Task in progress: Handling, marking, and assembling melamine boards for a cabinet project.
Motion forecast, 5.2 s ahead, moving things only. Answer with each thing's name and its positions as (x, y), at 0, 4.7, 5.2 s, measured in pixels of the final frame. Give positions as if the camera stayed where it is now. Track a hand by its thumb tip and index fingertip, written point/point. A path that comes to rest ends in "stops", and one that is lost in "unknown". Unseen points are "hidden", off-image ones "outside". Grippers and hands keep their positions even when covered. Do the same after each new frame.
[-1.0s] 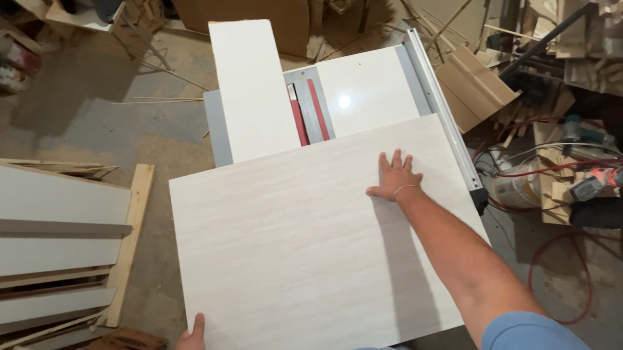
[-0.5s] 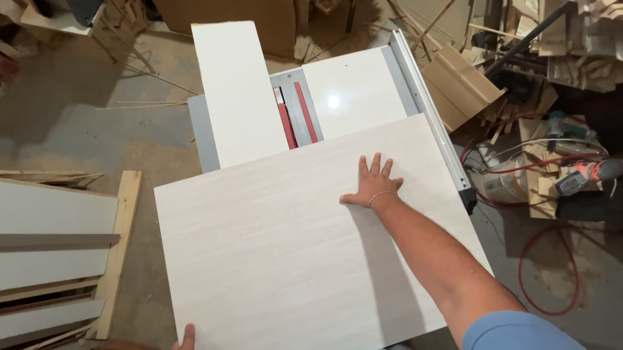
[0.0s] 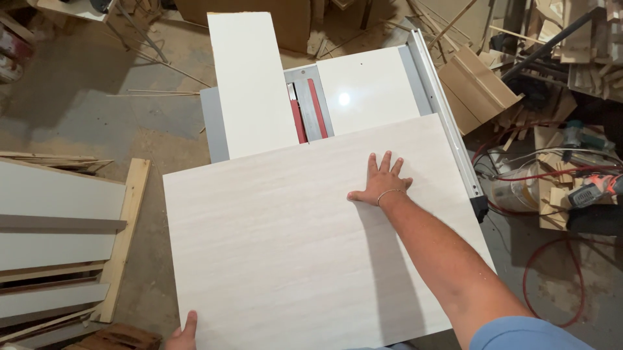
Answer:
light wood-grain melamine panel: (319, 248) (325, 215) (327, 213)
right hand: (348, 198)/(374, 154) (347, 167)/(375, 128) (345, 166)/(373, 129)

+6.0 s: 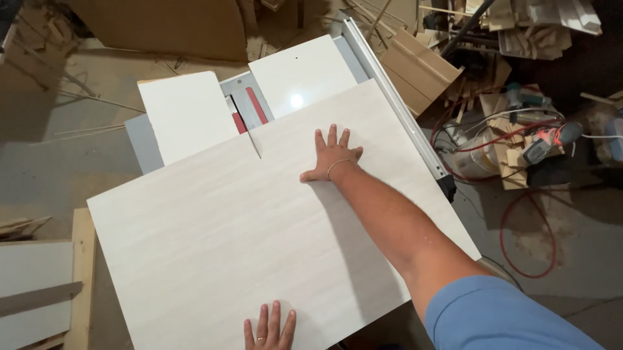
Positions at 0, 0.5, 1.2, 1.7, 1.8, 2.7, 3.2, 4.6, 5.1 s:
light wood-grain melamine panel: (282, 233) (287, 230) (280, 223) (281, 216) (285, 216) (280, 211) (277, 203) (273, 188) (269, 186)
left hand: (285, 321)/(290, 309) (286, 320)/(291, 306) outside/(286, 301) (301, 337)/(287, 280) (298, 303)/(279, 259) (299, 236)/(254, 201) (295, 228)/(251, 193) (289, 212)/(246, 174) (287, 206)/(244, 169)
right hand: (301, 181)/(318, 130) (299, 178)/(316, 128) (293, 171)/(312, 121) (290, 168)/(309, 118) (290, 168)/(308, 118) (287, 160)/(305, 116) (288, 149)/(300, 122) (336, 284)/(308, 238) (334, 279)/(305, 232)

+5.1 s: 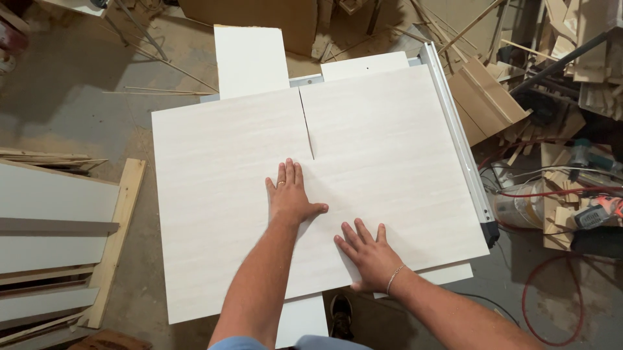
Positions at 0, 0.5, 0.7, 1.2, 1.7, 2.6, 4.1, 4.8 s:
light wood-grain melamine panel: (314, 185) (314, 180) (314, 175) (313, 169) (308, 168) (308, 156) (309, 145) (308, 138)
left hand: (327, 208)/(296, 163) (327, 217)/(303, 181) (317, 266)/(303, 219) (301, 280)/(298, 238) (305, 274)/(298, 230) (304, 265)/(298, 222) (302, 250)/(296, 207) (301, 242)/(289, 197)
right hand: (354, 288)/(337, 236) (353, 279)/(335, 230) (351, 276)/(334, 228) (346, 269)/(331, 219) (345, 263)/(332, 215) (371, 249)/(361, 206) (372, 234)/(363, 190) (370, 227)/(362, 183)

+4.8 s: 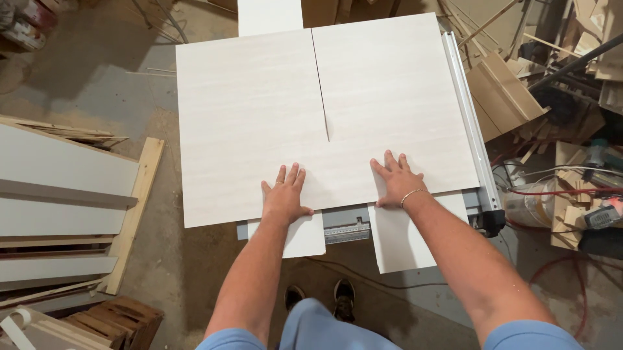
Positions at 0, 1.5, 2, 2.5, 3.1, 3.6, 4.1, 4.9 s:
light wood-grain melamine panel: (324, 117) (324, 103) (322, 97) (323, 98) (322, 94) (320, 90) (320, 84) (319, 77)
wide white board with small hole: (411, 236) (407, 220) (398, 217) stops
left hand: (312, 215)/(303, 172) (312, 198)/(302, 155) (311, 194)/(301, 151) (310, 194)/(301, 153) (309, 191)/(300, 151) (309, 183)/(297, 148) (309, 177)/(296, 142) (308, 170)/(295, 136)
right hand: (378, 206)/(372, 163) (379, 249)/(376, 266) (367, 244)/(360, 263) (370, 196)/(372, 169) (373, 182)/(365, 143) (372, 176)/(365, 137) (371, 170)/(364, 131) (364, 162)/(363, 124)

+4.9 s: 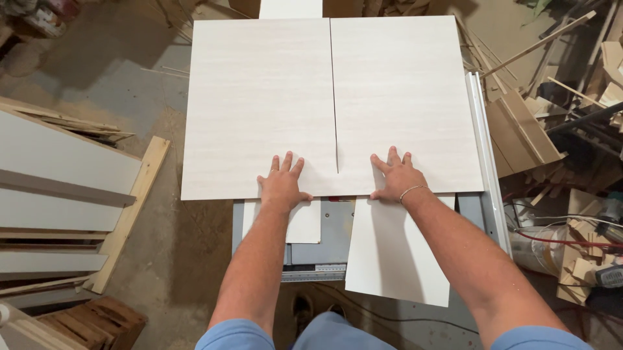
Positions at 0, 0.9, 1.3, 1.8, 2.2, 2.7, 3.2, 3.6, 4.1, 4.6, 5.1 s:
light wood-grain melamine panel: (333, 105) (333, 100) (333, 99) (332, 95) (333, 94) (333, 93) (332, 90) (332, 88) (398, 87) stops
left hand: (312, 200)/(302, 162) (310, 195)/(301, 158) (310, 192)/(301, 155) (310, 189)/(302, 152) (310, 188)/(302, 150) (310, 186)/(302, 149) (311, 183)/(302, 146) stops
right hand: (371, 197)/(373, 157) (369, 193)/(372, 154) (370, 190)/(372, 152) (370, 187)/(371, 149) (370, 186)/(372, 148) (370, 185)/(372, 147) (370, 182)/(372, 144) stops

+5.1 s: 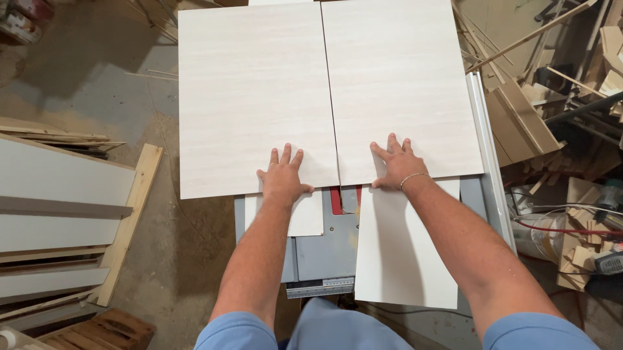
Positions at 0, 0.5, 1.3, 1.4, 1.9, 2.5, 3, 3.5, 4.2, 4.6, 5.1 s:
light wood-grain melamine panel: (399, 89) (400, 88) (403, 87) (402, 88) (400, 81) (400, 69) (399, 62) (398, 57) stops
right hand: (373, 185)/(373, 146) (373, 184)/(372, 145) (373, 181)/(372, 142) (372, 181)/(372, 142) (370, 174)/(371, 134) (368, 159)/(369, 120) (368, 153)/(368, 114) (367, 148)/(368, 109) (366, 143)/(366, 104) stops

